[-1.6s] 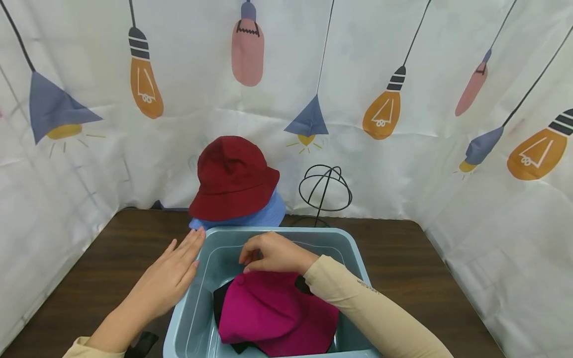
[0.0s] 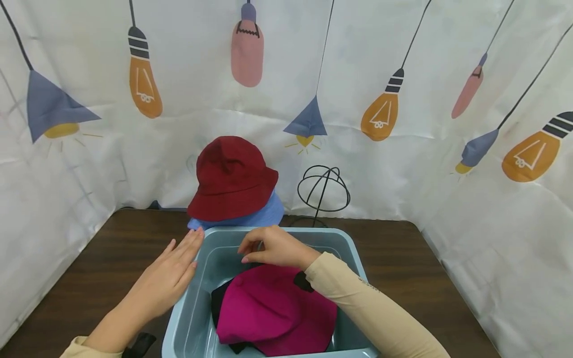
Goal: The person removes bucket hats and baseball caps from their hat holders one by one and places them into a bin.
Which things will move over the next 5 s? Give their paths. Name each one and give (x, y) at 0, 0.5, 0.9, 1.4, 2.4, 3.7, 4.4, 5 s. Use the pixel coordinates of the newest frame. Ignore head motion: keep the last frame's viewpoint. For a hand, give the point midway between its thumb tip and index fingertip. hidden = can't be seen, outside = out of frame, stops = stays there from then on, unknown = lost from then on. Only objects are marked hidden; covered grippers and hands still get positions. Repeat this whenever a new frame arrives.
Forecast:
dark red bucket hat: (232, 181) (232, 181) (232, 181) (232, 181) (232, 181) (228, 183) (231, 169) (238, 181)
right hand: (231, 262) (242, 233) (248, 198) (250, 175) (235, 161) (232, 161) (238, 139) (248, 154)

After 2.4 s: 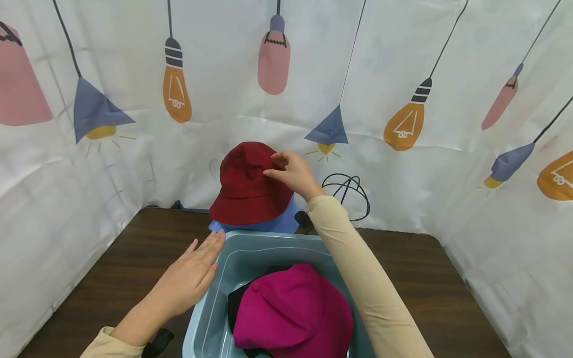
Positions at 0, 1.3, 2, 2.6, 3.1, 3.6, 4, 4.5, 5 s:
dark red bucket hat: (251, 186) (250, 187) (254, 173) (259, 185) (255, 191) (256, 191) (261, 188) (273, 179) (278, 193)
right hand: (258, 166) (255, 165) (261, 144) (270, 160) (251, 171) (255, 169) (261, 161) (283, 149) (293, 163)

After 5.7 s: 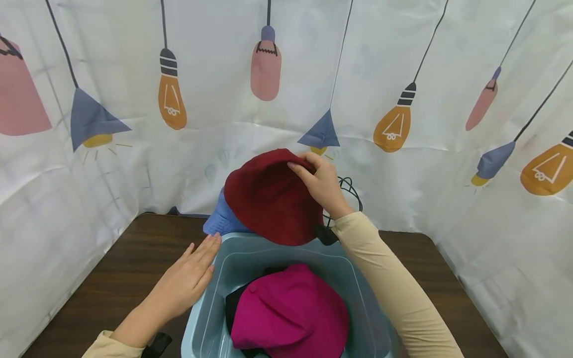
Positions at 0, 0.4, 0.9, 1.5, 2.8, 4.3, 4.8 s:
dark red bucket hat: (277, 197) (285, 201) (300, 212) (298, 250) (295, 298) (301, 317) (295, 307)
right hand: (280, 165) (301, 164) (321, 171) (327, 202) (302, 248) (311, 273) (296, 264)

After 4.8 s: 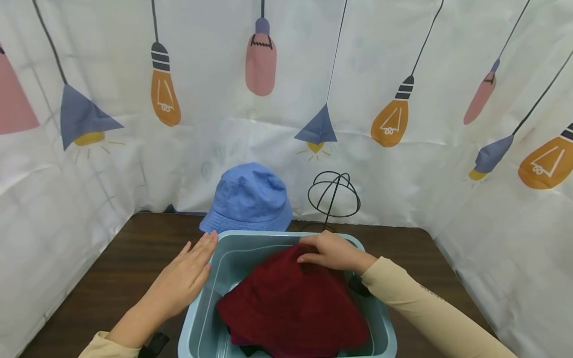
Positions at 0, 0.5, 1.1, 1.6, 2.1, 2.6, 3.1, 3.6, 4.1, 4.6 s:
right hand: (293, 262) (294, 259) (295, 264) (297, 255) (297, 252) (296, 244) (291, 237) (286, 225) (279, 214) (266, 202)

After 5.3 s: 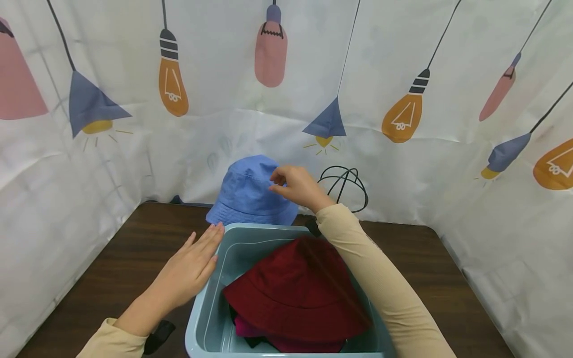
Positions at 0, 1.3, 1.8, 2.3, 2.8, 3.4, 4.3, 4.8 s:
light blue bucket hat: (254, 192) (254, 193) (254, 191) (255, 190) (257, 187) (266, 163) (278, 170) (288, 168)
right hand: (260, 187) (253, 186) (254, 182) (252, 174) (254, 155) (277, 134) (282, 141) (297, 141)

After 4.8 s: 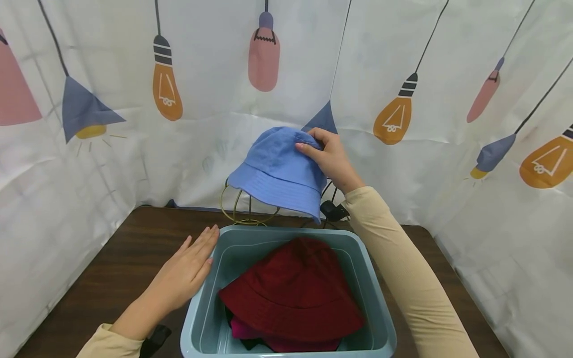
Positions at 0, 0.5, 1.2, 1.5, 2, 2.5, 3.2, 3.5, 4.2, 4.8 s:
light blue bucket hat: (281, 170) (295, 170) (302, 216) (304, 261) (304, 289) (296, 285) (297, 290) (297, 290) (298, 295) (295, 299)
left hand: (207, 248) (206, 248) (206, 247) (207, 247) (207, 247) (207, 247) (227, 232) (240, 231) (288, 269) (287, 279)
right hand: (289, 143) (303, 139) (320, 175) (318, 209) (315, 253) (298, 267) (307, 251) (315, 244) (292, 272) (285, 285)

